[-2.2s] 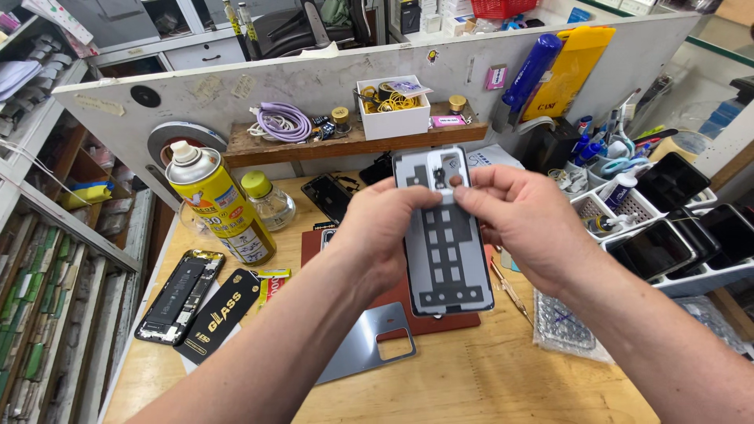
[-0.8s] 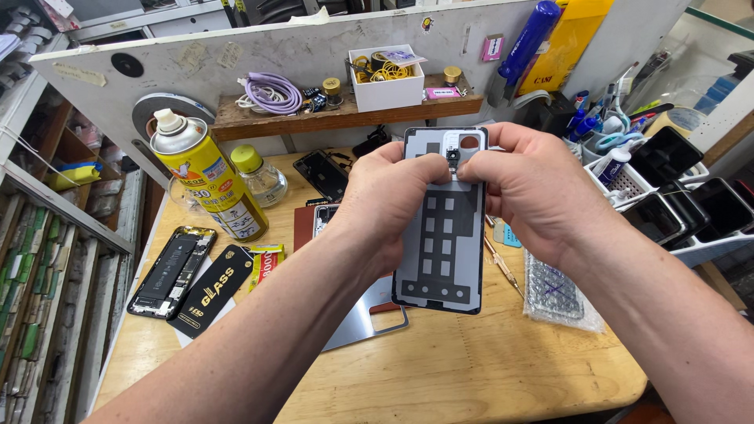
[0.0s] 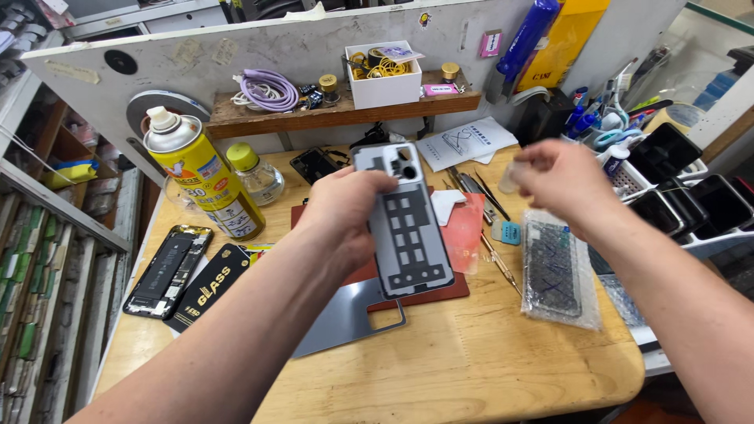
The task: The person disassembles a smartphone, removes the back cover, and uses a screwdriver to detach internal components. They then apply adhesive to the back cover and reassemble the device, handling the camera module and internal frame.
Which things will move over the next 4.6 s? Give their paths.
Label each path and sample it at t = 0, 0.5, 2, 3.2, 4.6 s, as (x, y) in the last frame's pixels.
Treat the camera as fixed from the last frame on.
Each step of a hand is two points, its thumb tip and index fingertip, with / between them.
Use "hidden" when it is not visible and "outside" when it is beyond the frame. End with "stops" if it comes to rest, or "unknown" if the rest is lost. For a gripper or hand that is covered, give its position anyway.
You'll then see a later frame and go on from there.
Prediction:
white phone back cover: (403, 220) (408, 227) (408, 217) (426, 218) (432, 216)
black curved tweezers: (491, 197) (491, 197) (497, 135) (485, 167) (527, 128)
left hand: (397, 179)/(399, 169) (398, 192)/(400, 185) (401, 173)/(407, 163) (433, 167)/(441, 158) (420, 174)/(427, 166)
right hand: (509, 174)/(509, 164) (478, 229)/(481, 216) (487, 150)/(473, 148) (487, 185)/(474, 170) (527, 150)/(521, 152)

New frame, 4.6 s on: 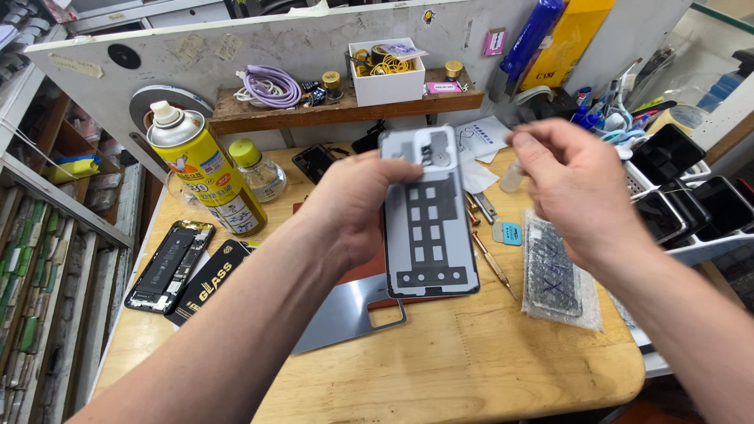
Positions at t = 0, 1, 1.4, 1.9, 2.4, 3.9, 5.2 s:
white phone back cover: (429, 212) (425, 204) (428, 205) (425, 208) (425, 208) (424, 215) (437, 148)
small translucent squeeze bottle: (512, 177) (479, 151) (499, 155) (495, 159) (495, 160) (559, 128) hidden
black curved tweezers: (525, 124) (527, 136) (533, 136) (528, 135) (525, 139) (592, 118) (537, 143)
right hand: (526, 146)/(519, 148) (482, 174)/(489, 144) (488, 172)/(490, 146) (487, 175)/(494, 146) (484, 177)/(491, 147) (564, 120)/(561, 136) (514, 141)/(503, 162)

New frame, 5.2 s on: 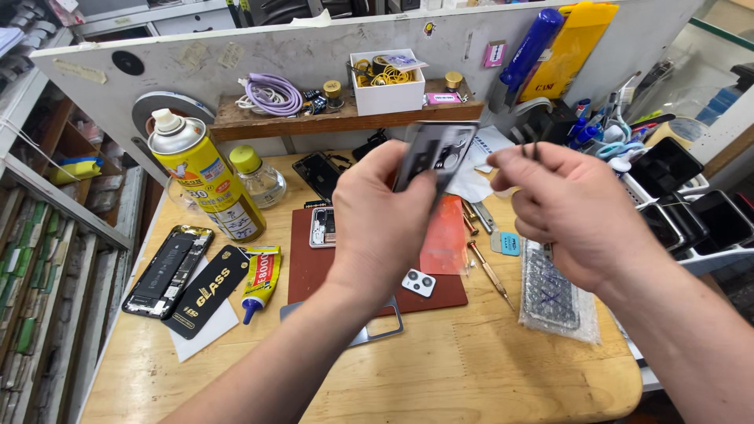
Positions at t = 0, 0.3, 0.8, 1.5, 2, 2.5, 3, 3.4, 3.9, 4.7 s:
white phone back cover: (436, 159) (411, 187) (445, 219) (457, 254) (457, 260) (442, 248) (412, 229) (430, 237) (418, 250) (411, 244)
black curved tweezers: (534, 155) (553, 183) (535, 179) (536, 170) (532, 161) (504, 145) (468, 137) (478, 137) (486, 197) (493, 253)
left hand: (429, 176)/(430, 166) (450, 208)/(459, 189) (421, 245)/(420, 187) (479, 199)/(469, 196) (479, 184)/(484, 191) (468, 178)/(467, 173) (434, 162)/(436, 156) (436, 159)/(444, 158) (419, 232)/(424, 207) (413, 222)/(414, 186)
right hand: (512, 153)/(501, 173) (522, 165)/(524, 179) (509, 190)/(505, 197) (503, 198)/(497, 192) (508, 192)/(498, 191) (478, 178)/(476, 176) (443, 164)/(446, 162) (451, 169)/(448, 153) (498, 203)/(496, 208) (500, 175)/(515, 161)

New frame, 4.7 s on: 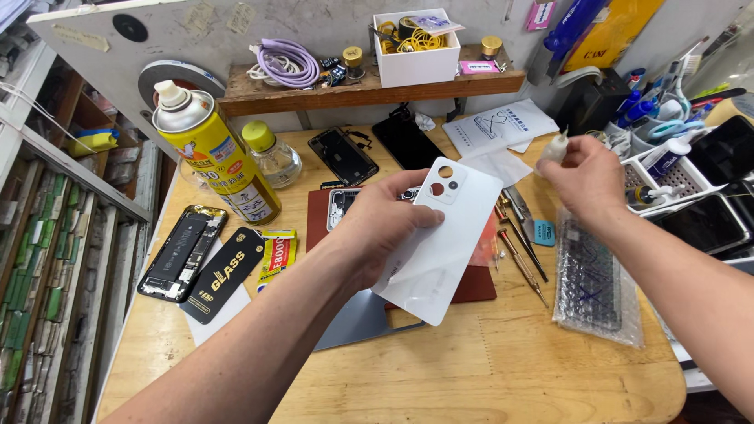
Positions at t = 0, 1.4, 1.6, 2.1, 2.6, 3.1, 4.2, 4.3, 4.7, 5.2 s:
white phone back cover: (437, 240) (433, 253) (435, 255) (436, 258) (442, 259) (445, 256) (444, 244) (442, 244) (393, 233) (388, 219)
small translucent squeeze bottle: (553, 152) (517, 211) (512, 209) (518, 196) (536, 182) (550, 176) (578, 151) (592, 144) (577, 158) (550, 175)
left hand: (442, 217)/(442, 175) (425, 223)/(431, 194) (431, 223)/(436, 202) (436, 225)/(444, 203) (441, 227)/(450, 199) (442, 224)/(453, 198) (429, 212)/(443, 189) (427, 213)/(441, 189) (382, 202)/(391, 187) (376, 187)/(380, 179)
right hand: (538, 161)/(555, 146) (514, 225)/(501, 194) (506, 224)/(497, 191) (512, 209)/(504, 178) (528, 198)/(525, 162) (542, 192)/(540, 158) (586, 156)/(571, 132) (604, 144)/(579, 127) (562, 167)/(580, 146) (543, 193)/(561, 165)

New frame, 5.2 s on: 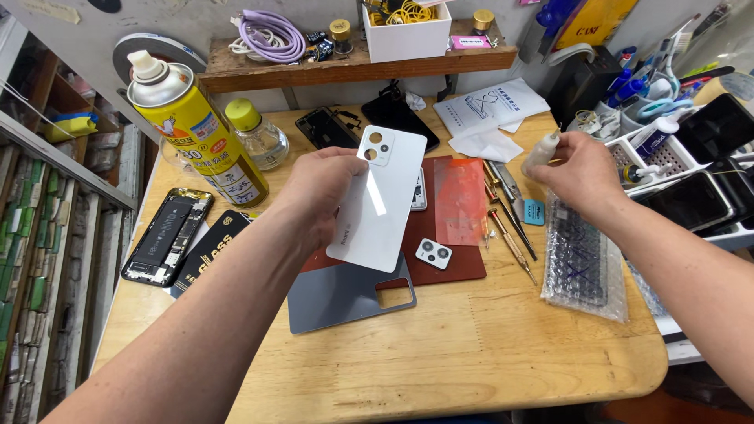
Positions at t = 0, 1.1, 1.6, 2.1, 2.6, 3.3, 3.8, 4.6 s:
white phone back cover: (377, 199) (443, 222) (446, 224) (445, 224) (448, 219) (453, 219) (458, 222) (483, 167)
left hand: (364, 165)/(369, 158) (430, 175)/(443, 168) (436, 174)/(452, 158) (447, 176)/(448, 168) (447, 171)/(451, 165) (444, 169)/(447, 164) (449, 177)/(455, 167) (464, 158)/(450, 108)
right hand: (533, 173)/(551, 145) (476, 172)/(464, 147) (484, 167)/(473, 140) (480, 169)/(474, 147) (472, 173)/(471, 145) (466, 181)/(471, 141) (476, 180)/(471, 145) (493, 151)/(505, 122)

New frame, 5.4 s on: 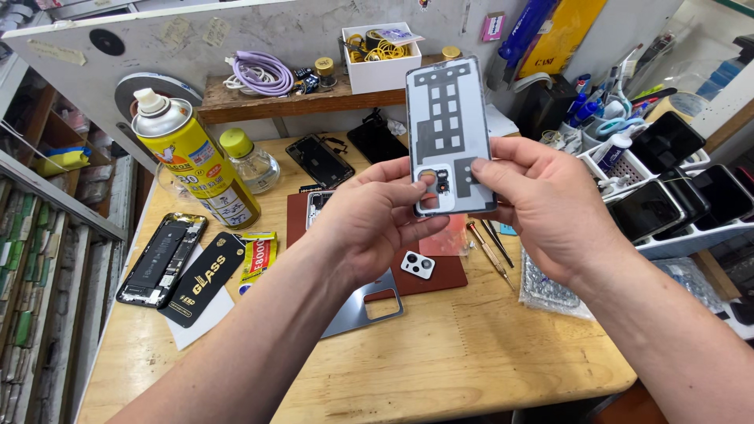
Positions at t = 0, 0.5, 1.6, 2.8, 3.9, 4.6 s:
white phone back cover: (450, 137) (417, 155) (329, 191) (389, 161) (393, 141) (401, 135)
flat metal blade tool: hidden hidden (481, 195) (511, 135) (485, 156) (491, 160)
left hand: (424, 177)/(431, 162) (396, 175)/(416, 179) (324, 208)/(340, 210) (385, 185)/(402, 179) (393, 168)/(417, 164) (404, 163)/(429, 161)
right hand: (490, 160)/(471, 149) (492, 174)/(480, 169) (506, 199)/(505, 192) (464, 146)/(466, 144) (431, 162)/(431, 154) (439, 162)/(441, 156)

